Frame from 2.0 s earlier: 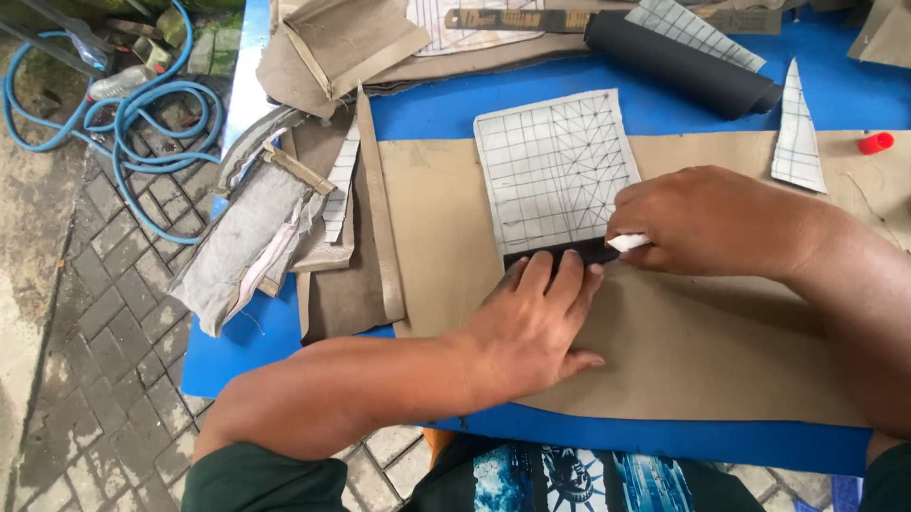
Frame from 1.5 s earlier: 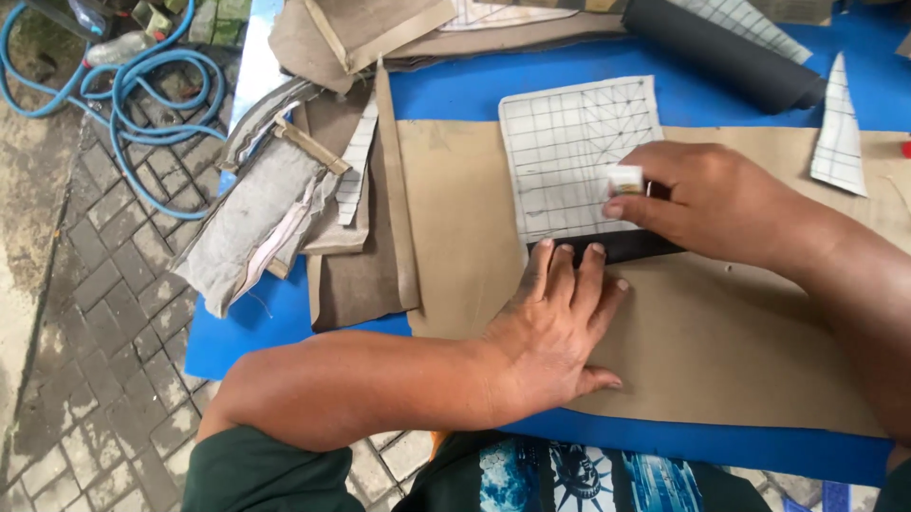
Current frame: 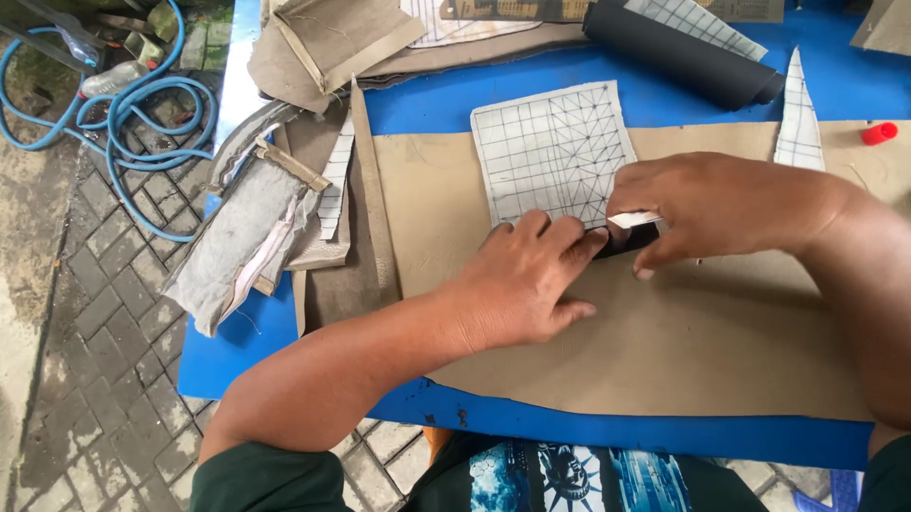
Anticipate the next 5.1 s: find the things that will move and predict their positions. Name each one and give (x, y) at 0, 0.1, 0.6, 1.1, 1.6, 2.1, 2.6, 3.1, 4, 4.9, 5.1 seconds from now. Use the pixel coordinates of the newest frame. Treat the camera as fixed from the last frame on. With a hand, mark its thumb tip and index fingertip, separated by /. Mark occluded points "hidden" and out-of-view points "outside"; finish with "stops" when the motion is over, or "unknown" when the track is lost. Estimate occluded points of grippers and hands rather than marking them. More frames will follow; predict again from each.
black sheet with white grid backing: (558, 171) (558, 173) (557, 162) (548, 161) (551, 156) (562, 162) (572, 193) (579, 198) (572, 160) (570, 190) (571, 196)
small white glue tube: (632, 220) (635, 216) (623, 187) (586, 162) (565, 192) (663, 154) (630, 237) (632, 199) (540, 200) (635, 184) (611, 184)
left hand: (590, 315)/(608, 231) (577, 297)/(590, 226) (589, 287)/(586, 224) (606, 335)/(581, 229) (606, 333)/(580, 227) (573, 259)/(590, 226) (557, 259)/(574, 240) (565, 245)/(560, 236) (605, 343)/(573, 231) (544, 239)/(577, 211) (547, 205)/(560, 193)
right hand: (635, 273)/(617, 240) (635, 243)/(619, 232) (624, 205)/(624, 187) (566, 174)/(562, 159) (550, 206)/(538, 198) (643, 168)/(625, 180) (633, 254)/(627, 256) (629, 234)/(626, 195) (542, 205)/(528, 189) (625, 189)/(592, 140) (600, 216)/(589, 161)

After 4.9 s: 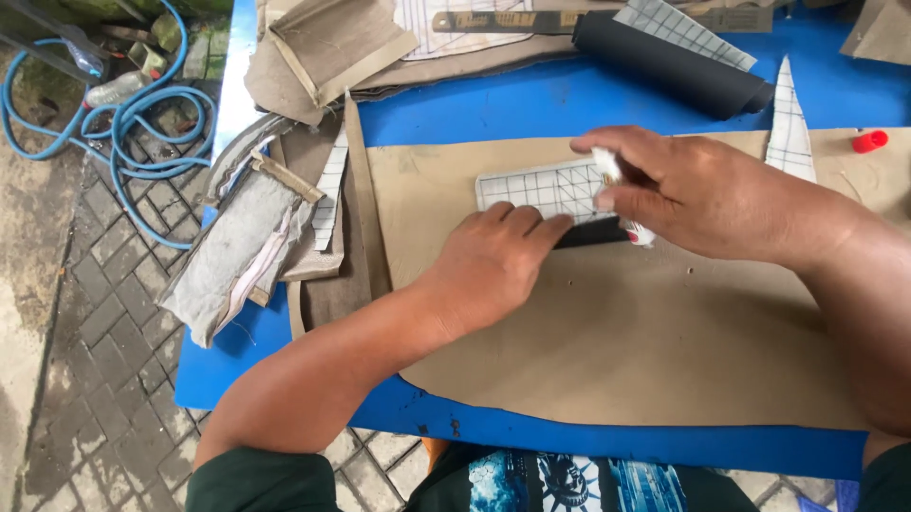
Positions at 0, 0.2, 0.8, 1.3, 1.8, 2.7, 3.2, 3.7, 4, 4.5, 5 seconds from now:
black sheet with white grid backing: (558, 199) (559, 205) (564, 205) (559, 204) (501, 207) (569, 186) (566, 184) (560, 187) (564, 191) (563, 196) (555, 201)
small white glue tube: (621, 193) (599, 192) (612, 191) (598, 167) (519, 196) (608, 171) (610, 158) (599, 169) (618, 134) (612, 153) (602, 179)
left hand: (533, 248)/(565, 219) (535, 215)/(547, 203) (527, 241)/(558, 216) (572, 320)/(553, 229) (586, 324)/(549, 224) (543, 203)/(552, 172) (540, 209)/(547, 182) (540, 222)/(534, 221) (539, 228)/(543, 218) (540, 229)/(543, 225) (535, 247)/(549, 216)
right hand: (610, 198)/(578, 150) (588, 224)/(576, 170) (598, 214)/(622, 210) (591, 194)/(575, 166) (526, 199)/(502, 190) (597, 182)/(589, 167) (596, 183)/(601, 164) (586, 188)/(583, 164) (589, 147)/(579, 119) (591, 182)/(590, 171) (574, 201)/(575, 195)

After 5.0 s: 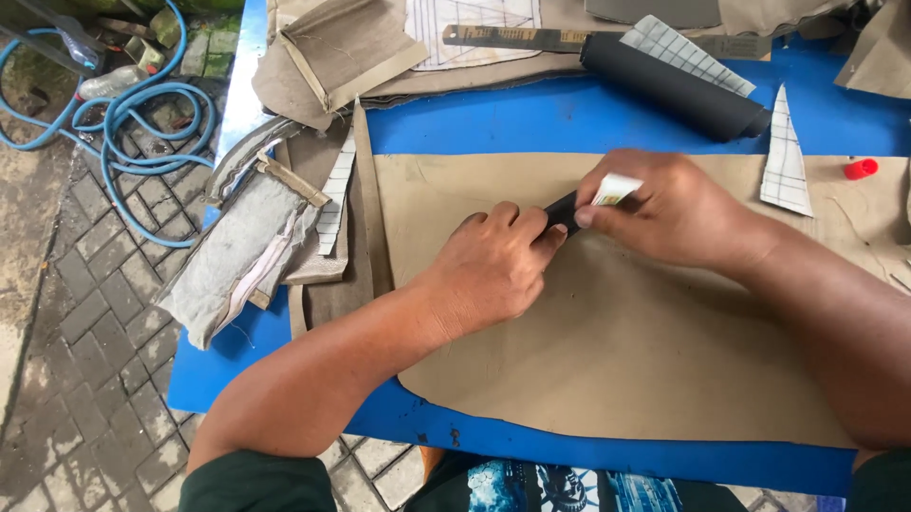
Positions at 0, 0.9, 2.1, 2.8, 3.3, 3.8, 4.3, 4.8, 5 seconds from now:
black sheet with white grid backing: (561, 213) (565, 213) (557, 218) (547, 228) (552, 230) (554, 239) (547, 243) (551, 235) (541, 239)
small white glue tube: (609, 193) (643, 182) (642, 162) (616, 196) (585, 296) (592, 310) (592, 234) (688, 207) (634, 257)
left hand: (539, 257)/(554, 228) (520, 239)/(557, 225) (506, 239)/(549, 220) (501, 208)/(521, 194) (523, 203)/(519, 147) (532, 341)/(532, 308) (524, 344)/(520, 303) stops
right hand: (581, 214)/(582, 208) (605, 182)/(611, 168) (609, 182)/(623, 184) (586, 219)/(584, 181) (598, 307)/(561, 267) (607, 348)/(571, 297) (561, 261)/(553, 223) (648, 243)/(646, 199) (600, 303)/(587, 233)

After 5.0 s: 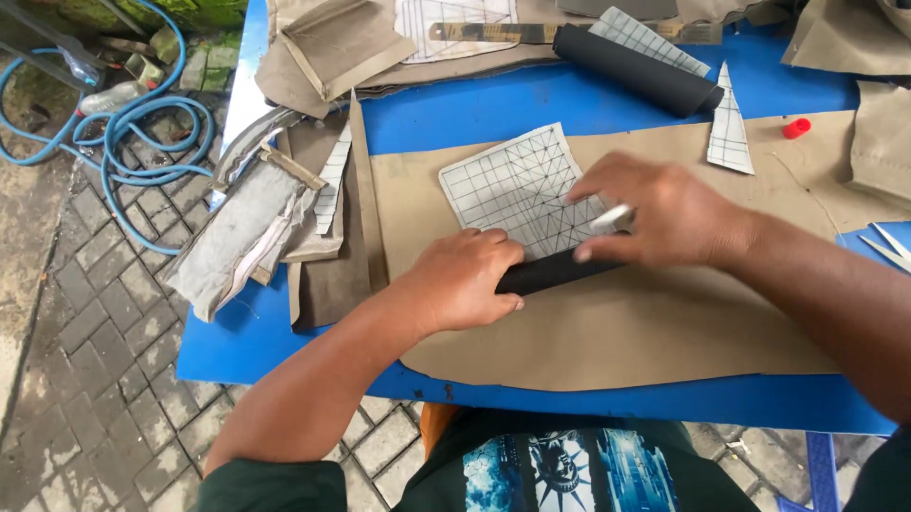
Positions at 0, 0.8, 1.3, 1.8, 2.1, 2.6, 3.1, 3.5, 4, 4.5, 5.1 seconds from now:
black sheet with white grid backing: (527, 208) (559, 200) (560, 212) (558, 189) (556, 193) (553, 186) (553, 190) (555, 190) (554, 187) (555, 183) (549, 180)
small white glue tube: (611, 218) (633, 263) (626, 295) (615, 300) (619, 230) (555, 284) (582, 277) (648, 265) (623, 267) (632, 252) (629, 239)
left hand: (520, 305)/(512, 272) (536, 296)/(522, 292) (534, 332)/(536, 309) (534, 279)/(534, 284) (524, 296)/(542, 288) (503, 286)/(538, 229) (500, 279)/(541, 258) (501, 286)/(539, 272) (517, 296)/(526, 280) (516, 265)/(524, 246) (569, 363)/(571, 260)
right hand: (582, 262)/(568, 198) (622, 281)/(602, 280) (625, 331)/(614, 315) (639, 297)/(628, 288) (594, 248)/(578, 251) (544, 312)/(527, 277) (574, 306)/(552, 279) (638, 289)/(618, 278) (631, 319)/(607, 272) (616, 270)/(642, 263) (611, 269)/(642, 254)

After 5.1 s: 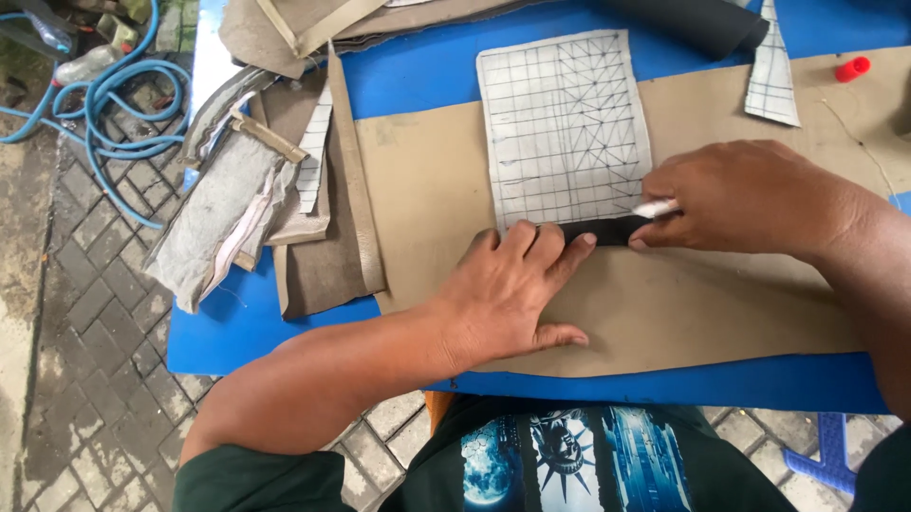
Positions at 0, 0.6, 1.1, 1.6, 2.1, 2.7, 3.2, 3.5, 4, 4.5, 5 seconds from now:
black sheet with white grid backing: (564, 142) (573, 138) (571, 141) (572, 139) (570, 133) (568, 132) stops
small white glue tube: (655, 209) (589, 205) (609, 204) (649, 196) (642, 193) (636, 192) (596, 174) (556, 201) (610, 175) (648, 149) (625, 93)
left hand: (584, 346)/(588, 234) (604, 367)/(565, 244) (596, 336)/(576, 231) (583, 307)/(574, 228) (536, 214)/(546, 196) (586, 315)/(584, 229) (589, 341)/(584, 236) (588, 343)/(582, 237) (588, 330)/(582, 239) (588, 310)/(590, 228) (582, 302)/(588, 226)
right hand: (633, 243)/(669, 225) (574, 225)/(561, 194) (589, 229)/(578, 206) (660, 216)/(626, 208) (638, 206)/(626, 192) (636, 195)/(629, 182) (597, 187)/(585, 158) (572, 214)/(545, 183) (619, 185)/(593, 171) (635, 171)/(627, 148) (598, 113)/(647, 121)

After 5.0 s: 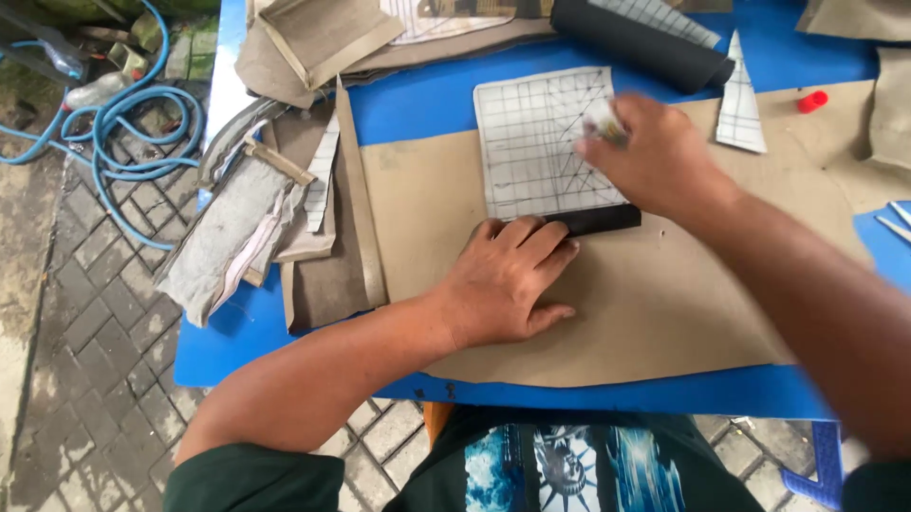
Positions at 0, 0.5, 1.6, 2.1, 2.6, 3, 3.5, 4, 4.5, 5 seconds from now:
black sheet with white grid backing: (552, 154) (541, 139) (548, 159) (542, 153) (542, 148) (551, 155) (548, 163) (563, 180) (557, 182) (552, 169)
small white glue tube: (602, 125) (571, 147) (616, 193) (599, 158) (540, 193) (657, 153) (624, 186) (625, 195) (600, 161) (565, 190)
left hand: (569, 314)/(572, 243) (555, 246)/(553, 221) (527, 224)/(539, 200) (579, 318)/(558, 222) (580, 312)/(552, 230) (557, 263)/(564, 204) (523, 218)/(557, 193) (529, 215)/(547, 210) (578, 329)/(551, 224) (580, 328)/(554, 223)
right hand: (579, 142)/(622, 149) (554, 162)/(565, 142) (604, 209)/(597, 199) (578, 168)/(561, 144) (532, 202)/(517, 191) (635, 165)/(633, 164) (613, 201)/(607, 185) (615, 223)/(612, 199) (573, 179)/(560, 156) (550, 202)/(542, 192)

